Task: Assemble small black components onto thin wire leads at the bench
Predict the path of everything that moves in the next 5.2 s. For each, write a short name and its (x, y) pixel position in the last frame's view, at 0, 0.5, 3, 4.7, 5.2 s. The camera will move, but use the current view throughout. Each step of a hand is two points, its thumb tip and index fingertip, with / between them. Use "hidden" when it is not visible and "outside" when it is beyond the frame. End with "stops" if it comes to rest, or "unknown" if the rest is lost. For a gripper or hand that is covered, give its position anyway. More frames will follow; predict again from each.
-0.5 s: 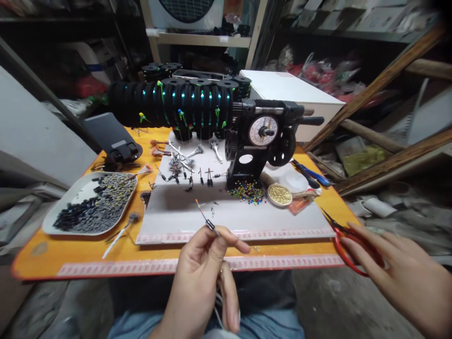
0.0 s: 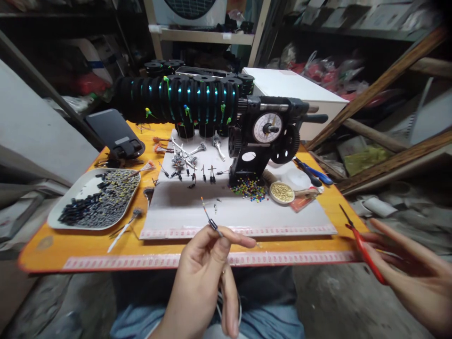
red-handled scissors: (331, 268) (286, 312) (337, 224) stops
thin wire lead with black sleeve: (213, 225) (221, 231) (218, 202) hidden hidden
left hand: (230, 230)/(242, 243) (232, 240)/(247, 256) (200, 216)/(207, 199) (106, 206)/(110, 211) (87, 207)/(92, 205)

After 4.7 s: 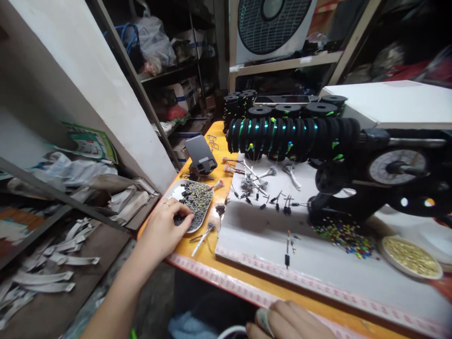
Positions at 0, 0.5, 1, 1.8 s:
thin wire lead with black sleeve: hidden hidden (280, 244) (287, 251)
small dark bead component: hidden hidden (271, 305) (284, 325)
left hand: (190, 213)/(191, 217) (181, 211)/(184, 210) (281, 306)/(263, 288) (296, 326)/(273, 287)

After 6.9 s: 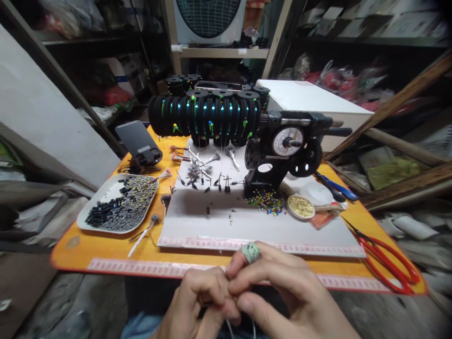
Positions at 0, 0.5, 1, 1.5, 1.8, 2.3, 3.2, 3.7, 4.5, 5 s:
thin wire lead with black sleeve: (208, 211) (224, 212) (234, 224) (234, 228) (228, 232) (232, 224) (226, 238) (218, 240) (209, 232) (217, 238)
left hand: (220, 307)/(219, 309) (232, 284)/(243, 294) (235, 281)/(238, 284) (247, 301)/(230, 283) (240, 311)/(242, 290) (220, 279)/(233, 284) (252, 274)/(267, 266) (236, 273)/(243, 290) (221, 255)/(232, 265) (235, 262)/(243, 272)
right hand: (238, 291)/(231, 299) (265, 305)/(263, 323) (244, 274)/(250, 275) (244, 285)/(255, 289) (240, 283)/(252, 290) (250, 282)/(250, 278) (269, 267)/(283, 281) (263, 273)/(270, 271) (259, 278)/(246, 278) (257, 273)/(260, 305)

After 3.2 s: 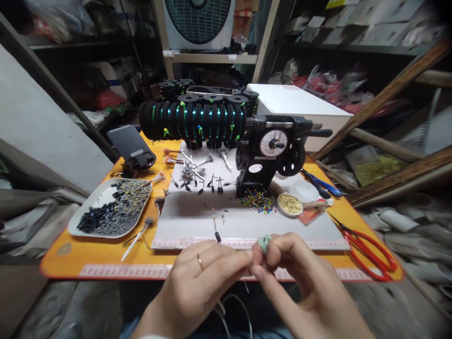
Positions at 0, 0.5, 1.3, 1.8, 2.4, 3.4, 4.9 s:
thin wire lead with black sleeve: (218, 236) (209, 239) (202, 232) (209, 238) (208, 234) (210, 234) (207, 228)
left hand: (243, 270)/(256, 261) (227, 270)/(233, 285) (214, 253)/(223, 262) (226, 259)/(234, 267) (220, 251)/(220, 261) (217, 261)/(216, 266) (214, 260)/(222, 263)
right hand: (259, 262)/(271, 274) (253, 268)/(256, 264) (250, 274)/(237, 274) (248, 269)/(249, 297) (235, 254)/(224, 258) (229, 254)/(218, 260) (231, 258)/(226, 263)

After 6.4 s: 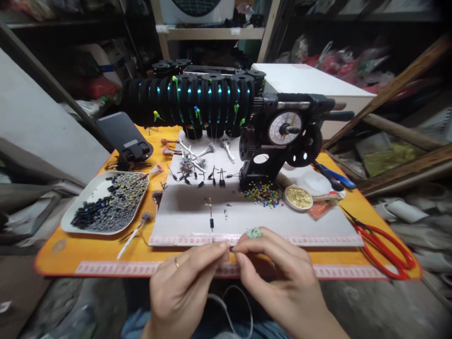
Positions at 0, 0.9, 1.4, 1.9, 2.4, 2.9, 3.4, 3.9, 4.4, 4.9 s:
thin wire lead with black sleeve: (211, 223) (219, 206) (215, 209) (218, 210) (217, 211) (215, 212) (218, 215) (224, 214) (231, 208) (236, 220)
left hand: (213, 258)/(227, 246) (214, 238)/(220, 242) (213, 238)/(218, 242) (211, 236)/(218, 241) (210, 237)/(217, 240) (208, 239)/(214, 243) (207, 238)/(215, 243) (206, 239)/(215, 242) (207, 237)/(215, 239) (228, 271)/(244, 272)
right hand: (241, 255)/(234, 259) (241, 241)/(233, 241) (240, 241)/(233, 239) (246, 242)/(238, 240) (249, 242)/(241, 240) (247, 244)/(239, 242) (252, 246)/(245, 243) (256, 245)/(248, 241) (256, 245)/(249, 241) (254, 263)/(258, 275)

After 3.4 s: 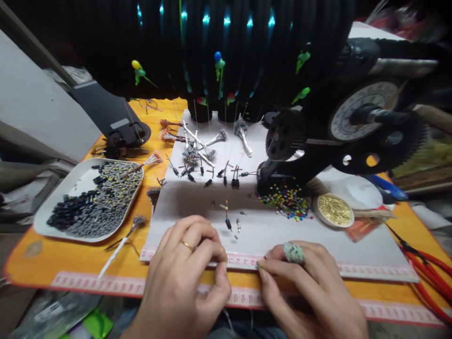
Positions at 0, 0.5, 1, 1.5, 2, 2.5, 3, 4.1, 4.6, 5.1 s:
red-handled scissors: (430, 275) (430, 275) (430, 275) (430, 275) (430, 275) (430, 275) (430, 275) outside outside outside
thin wire lead with black sleeve: (228, 224) (235, 224) (246, 217) (258, 244) (226, 248) (247, 263) (235, 255) (252, 276) stops
left hand: (213, 256)/(225, 267) (212, 255)/(224, 265) (213, 254)/(224, 261) (243, 318)/(268, 326) (263, 281)/(264, 285) outside (272, 277)/(283, 296) (275, 314)/outside (275, 309)/outside (272, 307)/outside
right hand: (270, 269)/(262, 267) (275, 268)/(267, 265) (276, 268)/(268, 266) (291, 332)/(291, 338) outside outside outside outside outside outside

